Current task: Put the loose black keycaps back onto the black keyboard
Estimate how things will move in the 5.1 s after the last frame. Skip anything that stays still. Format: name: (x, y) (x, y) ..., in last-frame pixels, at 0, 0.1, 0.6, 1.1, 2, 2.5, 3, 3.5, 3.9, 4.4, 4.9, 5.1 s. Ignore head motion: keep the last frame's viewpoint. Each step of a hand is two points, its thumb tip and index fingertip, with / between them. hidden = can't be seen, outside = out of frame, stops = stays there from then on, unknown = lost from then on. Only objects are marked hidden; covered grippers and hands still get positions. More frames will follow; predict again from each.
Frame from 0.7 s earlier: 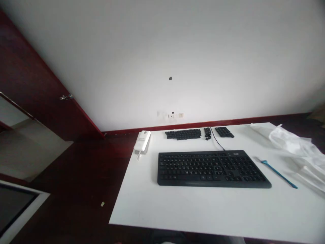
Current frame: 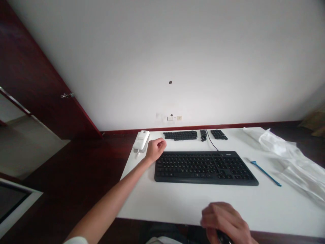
small black and silver hand tool: (224, 239) (208, 202) (183, 135) (181, 142) (179, 143) (181, 143) (181, 141) (181, 153) (181, 159) (180, 162) stops
black keycap: hidden hidden hidden (175, 140) (175, 144) (177, 146) (177, 143) (179, 159) hidden hidden hidden hidden
right hand: (207, 213)/(199, 217) (199, 192)/(191, 195) (182, 136)/(177, 134) (180, 142)/(174, 138) (178, 145)/(176, 144) (180, 147)/(178, 145) (178, 143)/(176, 143) (184, 159)/(181, 159) (185, 167)/(183, 167) (184, 169)/(184, 167) (185, 170)/(182, 168) (185, 172)/(183, 168)

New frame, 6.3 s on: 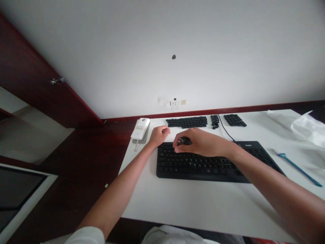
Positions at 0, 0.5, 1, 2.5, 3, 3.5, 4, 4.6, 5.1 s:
small black and silver hand tool: (185, 141) (201, 139) (201, 146) (197, 155) (196, 156) (205, 143) (193, 116) (189, 126) (188, 128)
right hand: (177, 151)/(177, 150) (188, 136)/(191, 147) (186, 142)/(197, 156) (184, 150)/(194, 165) (184, 152)/(193, 166) (192, 139)/(201, 152) (187, 118)/(192, 121) (187, 128)/(185, 129) (187, 133)/(185, 130)

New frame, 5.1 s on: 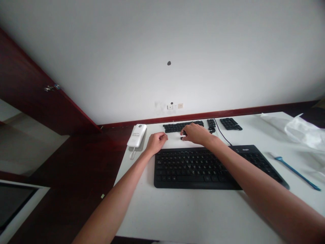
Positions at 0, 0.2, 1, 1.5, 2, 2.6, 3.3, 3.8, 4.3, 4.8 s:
small black and silver hand tool: (185, 134) (185, 135) (184, 149) (191, 159) (196, 163) (194, 168) (197, 170) (223, 147) (209, 155) (206, 160)
right hand: (184, 139)/(182, 135) (185, 139)/(183, 138) (189, 156)/(188, 156) (196, 170)/(194, 169) (197, 170)/(198, 172) (198, 170)/(197, 173) (198, 173)/(193, 167) (201, 143)/(215, 156) (193, 149)/(205, 165) (190, 154)/(201, 171)

